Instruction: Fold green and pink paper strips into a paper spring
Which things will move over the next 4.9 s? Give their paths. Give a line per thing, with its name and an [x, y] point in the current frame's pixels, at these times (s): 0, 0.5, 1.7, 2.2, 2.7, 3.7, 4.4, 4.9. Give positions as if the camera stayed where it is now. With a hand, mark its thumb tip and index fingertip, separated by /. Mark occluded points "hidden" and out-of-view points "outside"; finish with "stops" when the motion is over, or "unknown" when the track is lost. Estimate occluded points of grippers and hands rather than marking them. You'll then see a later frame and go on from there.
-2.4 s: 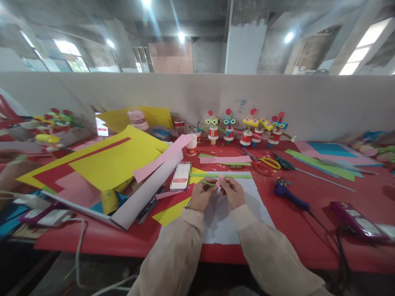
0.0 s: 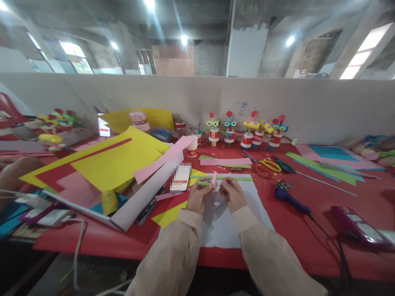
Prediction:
left hand: [215, 185]/[210, 180] [215, 185]/[211, 185] [214, 185]/[211, 184] [216, 187]/[213, 183] [218, 186]/[215, 182] [216, 185]/[211, 187] [218, 186]/[216, 186] [220, 189]/[217, 189]
right hand: [222, 181]/[224, 181] [216, 188]/[215, 185] [216, 186]/[218, 185] [216, 187]/[219, 186] [218, 188]/[217, 184] [218, 185]/[220, 186] [219, 185]/[220, 187] [221, 183]/[221, 188]

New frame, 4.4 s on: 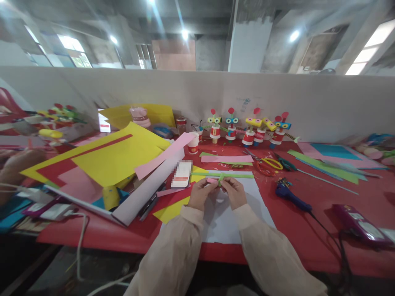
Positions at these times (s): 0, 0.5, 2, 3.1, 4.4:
left hand: [219, 183]/[217, 183] [221, 186]/[218, 185] [211, 178]/[214, 179] [218, 183]/[213, 178] [221, 184]/[217, 187]

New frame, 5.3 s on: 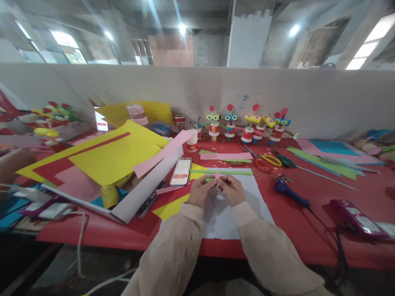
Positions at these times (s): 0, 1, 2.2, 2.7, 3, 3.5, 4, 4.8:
right hand: [218, 179]/[218, 181] [218, 178]/[217, 178] [220, 181]/[216, 176] [218, 179]/[216, 175] [217, 181]/[215, 176] [215, 183]/[216, 174] [213, 185]/[213, 183] [212, 186]/[212, 182]

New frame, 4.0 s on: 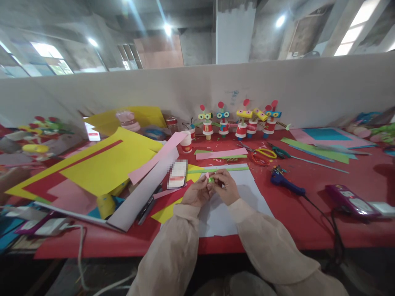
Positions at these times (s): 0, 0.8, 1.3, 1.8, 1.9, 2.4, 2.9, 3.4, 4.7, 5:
left hand: [209, 180]/[211, 174] [212, 184]/[211, 178] [211, 186]/[207, 178] [212, 187]/[206, 181] [212, 187]/[206, 181] [209, 178]/[207, 175] [212, 178]/[209, 176] [214, 179]/[210, 179] [214, 179]/[209, 180] [212, 178]/[207, 175]
right hand: [209, 184]/[209, 182] [208, 185]/[208, 181] [208, 186]/[207, 181] [208, 187]/[207, 185] [208, 186]/[207, 186] [211, 180]/[209, 174] [213, 178]/[210, 178] [214, 178]/[212, 178] [214, 179]/[211, 179] [213, 178]/[212, 174]

